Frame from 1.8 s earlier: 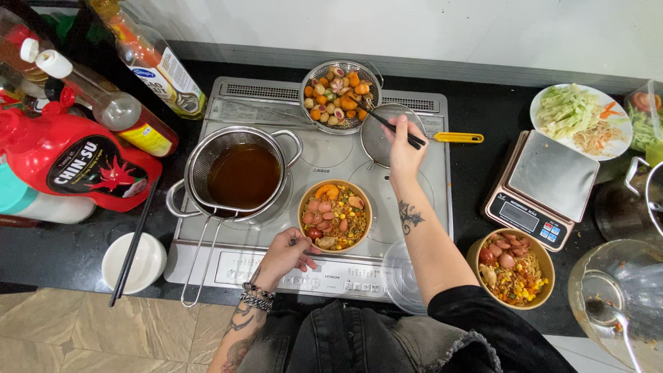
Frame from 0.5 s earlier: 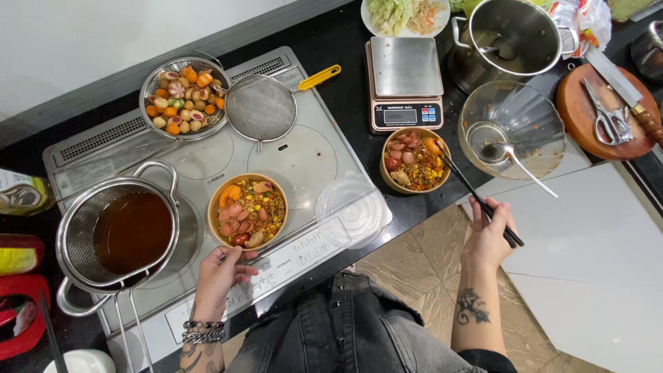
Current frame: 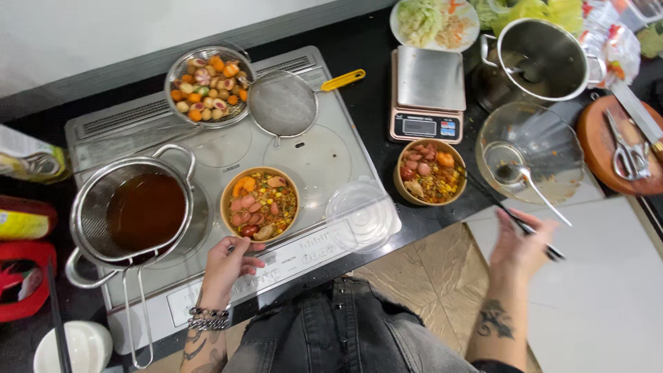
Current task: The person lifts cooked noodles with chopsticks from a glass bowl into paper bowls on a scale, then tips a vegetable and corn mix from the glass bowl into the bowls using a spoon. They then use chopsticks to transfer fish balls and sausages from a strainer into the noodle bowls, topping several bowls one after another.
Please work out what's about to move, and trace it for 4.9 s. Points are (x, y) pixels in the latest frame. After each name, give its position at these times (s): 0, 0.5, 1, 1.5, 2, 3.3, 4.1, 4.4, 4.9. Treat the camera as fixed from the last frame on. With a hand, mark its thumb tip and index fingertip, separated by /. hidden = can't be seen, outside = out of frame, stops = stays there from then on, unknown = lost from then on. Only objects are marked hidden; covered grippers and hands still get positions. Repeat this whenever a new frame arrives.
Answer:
pair of black chopsticks: (512, 214) (399, 132) (278, 107) (319, 107) (340, 143) (345, 133) (343, 127) (318, 76) (270, 83)
orange fish ball: hidden hidden (256, 91) (256, 91) (256, 91) (256, 91) (286, 172) stops
left hand: (245, 239)/(249, 245) (258, 233)/(259, 239) (263, 231)/(263, 233) (259, 227)/(257, 230) (261, 229)/(258, 232) (261, 218)/(258, 222) (263, 226)/(263, 230) (262, 225)/(261, 230) (270, 229)/(270, 234)
right hand: (562, 227)/(530, 218) (423, 120)/(406, 128) (282, 99)/(284, 102) (338, 100)/(330, 111) (359, 104)/(348, 124) (344, 108)/(341, 128) (360, 76)/(342, 109) (361, 44)/(332, 73) (270, 64)/(273, 76)

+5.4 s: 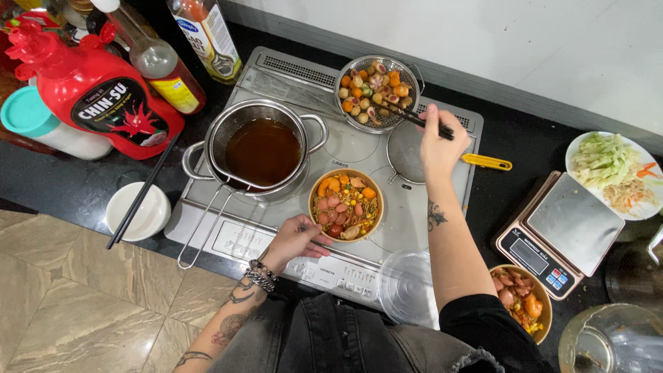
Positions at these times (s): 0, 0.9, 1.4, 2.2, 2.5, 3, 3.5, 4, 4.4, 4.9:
pair of black chopsticks: (413, 117) (447, 190) (466, 192) (407, 110) (427, 179) (431, 170) (393, 112) (418, 124) (428, 195) (460, 140)
tan fish ball: (377, 98) (370, 179) (370, 205) stops
orange fish ball: (356, 92) (356, 92) (356, 92) (362, 92) (352, 178) (348, 195) stops
orange fish ball: (347, 106) (347, 106) (347, 106) (347, 106) (347, 106) (347, 106) (346, 102) (352, 110) (359, 194) (358, 195)
right hand: (435, 109)/(427, 118) (476, 173)/(462, 182) (488, 162)/(470, 175) (431, 106)/(421, 112) (447, 154)/(437, 165) (457, 146)/(442, 157) (402, 99)/(397, 105) (451, 117)/(436, 126) (460, 180)/(452, 188) (480, 135)/(465, 141)

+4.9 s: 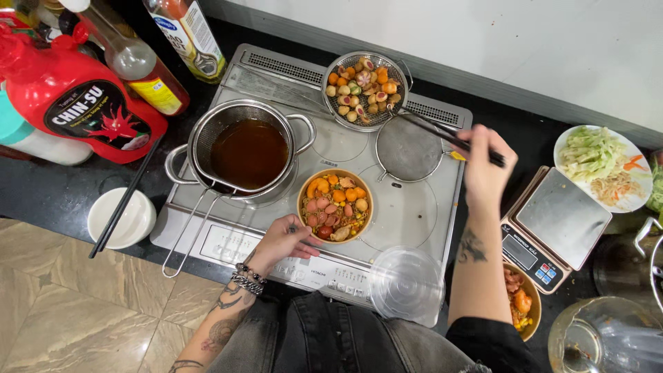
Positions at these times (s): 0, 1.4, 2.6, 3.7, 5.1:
pair of black chopsticks: (451, 136) (395, 131) (429, 157) (434, 209) (415, 219)
pale fish ball: (353, 100) (355, 109) (356, 212) stops
left hand: (308, 226)/(304, 232) (300, 220)/(296, 219) stops
right hand: (470, 131)/(455, 137) (416, 125)/(408, 133) (458, 155)/(437, 163) (456, 189)/(442, 198) (444, 210)/(433, 219)

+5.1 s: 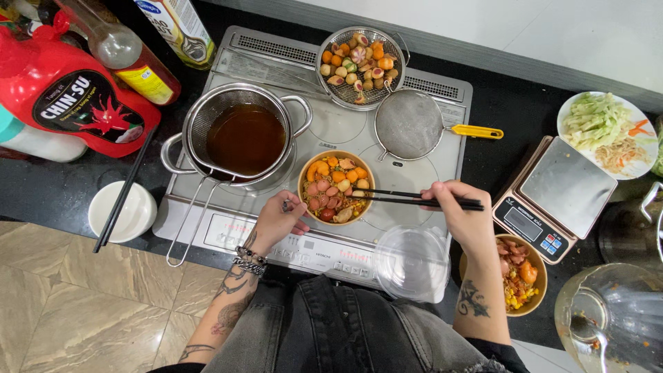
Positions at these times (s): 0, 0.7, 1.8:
pair of black chopsticks: (416, 199) (380, 199) (431, 193)
right hand: (446, 189)/(434, 198) (424, 187)/(413, 197) (455, 171)/(443, 184)

